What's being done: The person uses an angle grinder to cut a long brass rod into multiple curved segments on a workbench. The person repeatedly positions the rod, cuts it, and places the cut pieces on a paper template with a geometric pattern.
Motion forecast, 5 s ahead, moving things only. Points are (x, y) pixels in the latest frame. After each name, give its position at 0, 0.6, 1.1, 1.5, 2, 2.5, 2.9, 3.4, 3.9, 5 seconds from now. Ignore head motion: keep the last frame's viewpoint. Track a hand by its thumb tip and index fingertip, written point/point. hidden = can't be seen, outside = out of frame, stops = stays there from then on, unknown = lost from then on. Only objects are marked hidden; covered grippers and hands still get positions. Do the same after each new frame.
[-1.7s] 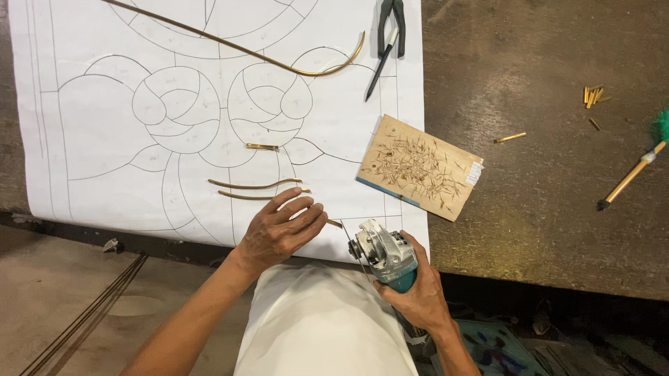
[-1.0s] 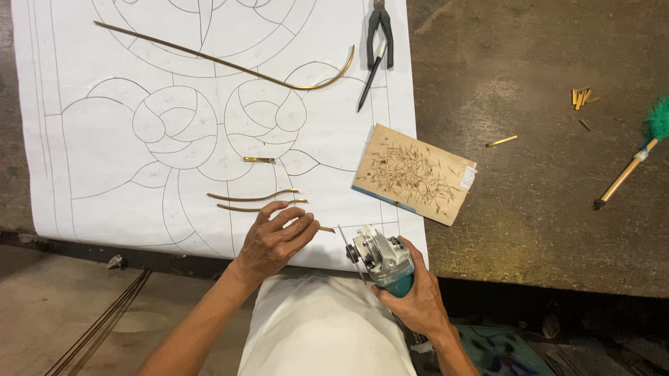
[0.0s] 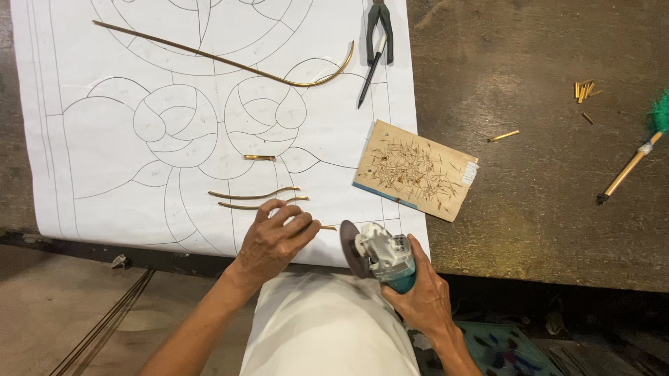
short curved brass segment: (318, 227) (342, 243) (341, 244) (341, 241) (314, 228) (320, 231) (319, 232) (319, 231) (322, 234) (325, 233)
left hand: (311, 221)/(314, 226) (341, 247)/(343, 245) (340, 247)/(341, 246) (340, 242)/(339, 244) (316, 228)/(316, 229) (322, 231)/(326, 233) (322, 230)/(321, 232) (322, 230)/(324, 234) (324, 235)/(324, 237) (314, 223)/(321, 232)

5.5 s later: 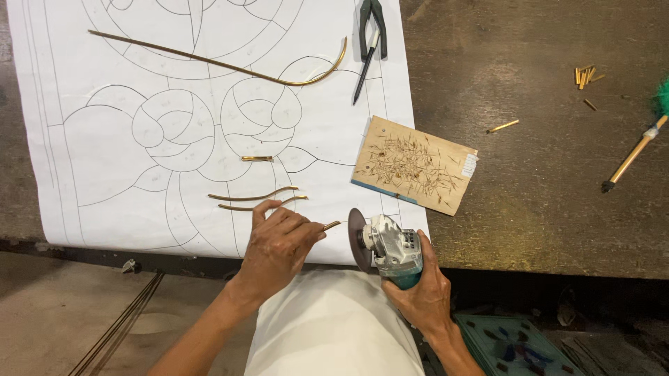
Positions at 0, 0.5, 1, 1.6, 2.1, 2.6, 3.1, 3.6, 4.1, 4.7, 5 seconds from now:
teal and silver angle grinder: (396, 257) (395, 259) (397, 260) (391, 262) (397, 260) (391, 265) (393, 265) (411, 262) (425, 261) (406, 261) (400, 262)
short curved brass segment: (323, 229) (340, 246) (333, 241) (328, 240) (325, 223) (317, 227) (317, 229) (325, 207) (329, 207) (332, 217) (332, 221)
left hand: (322, 232)/(321, 235) (344, 250)/(340, 248) (335, 239)/(335, 241) (331, 235)/(334, 241) (328, 229)/(328, 229) (319, 228)/(325, 231) (320, 231)/(325, 234) (317, 208)/(328, 210) (336, 207)/(321, 213) (326, 215)/(332, 218) (326, 219)/(329, 224)
right hand: (388, 281)/(422, 231) (379, 276)/(422, 234) (381, 278)/(419, 233) (383, 286)/(411, 234) (385, 281)/(416, 230) (382, 287)/(407, 233) (380, 287)/(406, 235) (393, 279)/(426, 234) (405, 278)/(443, 238) (392, 281)/(423, 235) (385, 282)/(415, 233)

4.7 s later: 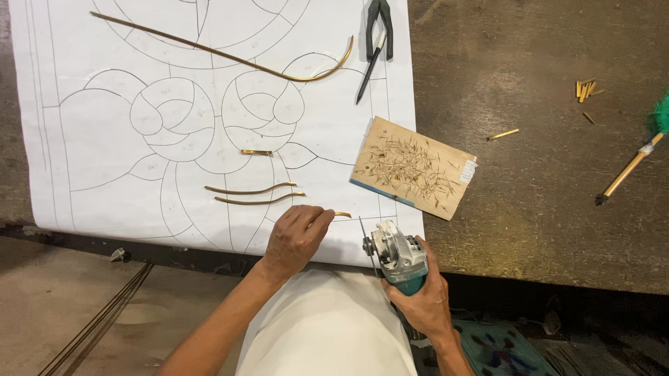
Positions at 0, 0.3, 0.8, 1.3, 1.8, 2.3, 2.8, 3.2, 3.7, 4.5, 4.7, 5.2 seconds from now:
teal and silver angle grinder: (401, 263) (395, 264) (398, 264) (394, 263) (400, 261) (398, 261) (398, 267) (388, 271) (387, 271) (389, 269) stops
short curved brass segment: (330, 215) (330, 219) (333, 221) (330, 222) (328, 226) (342, 243) (323, 220) (320, 229) stops
left hand: (324, 213)/(330, 216) (325, 217)/(327, 222) (326, 219)/(330, 222) (325, 219)/(327, 224) (328, 227)/(331, 230) (343, 240)/(343, 250) (322, 224)/(324, 230) (319, 229)/(320, 234) stops
right hand: (386, 283)/(419, 238) (380, 283)/(412, 236) (384, 284)/(412, 237) (380, 283)/(408, 236) (386, 283)/(423, 235) (383, 279)/(426, 236) (385, 285)/(419, 240) (379, 293)/(406, 243) (378, 293)/(404, 244) (377, 292)/(404, 241) (378, 291)/(405, 242) (381, 291)/(410, 243)

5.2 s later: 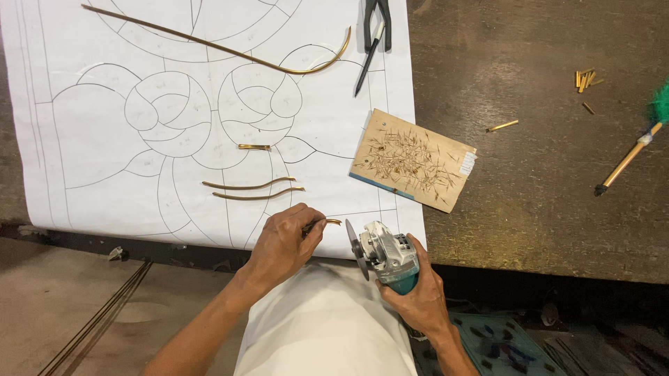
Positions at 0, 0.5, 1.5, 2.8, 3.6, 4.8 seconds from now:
short curved brass segment: (322, 221) (319, 221) (336, 220) stops
left hand: (322, 223)/(323, 226) (319, 222)/(319, 226) (330, 221)/(329, 221) (327, 220)/(328, 222) (337, 226)/(341, 222) (336, 225)/(341, 221)

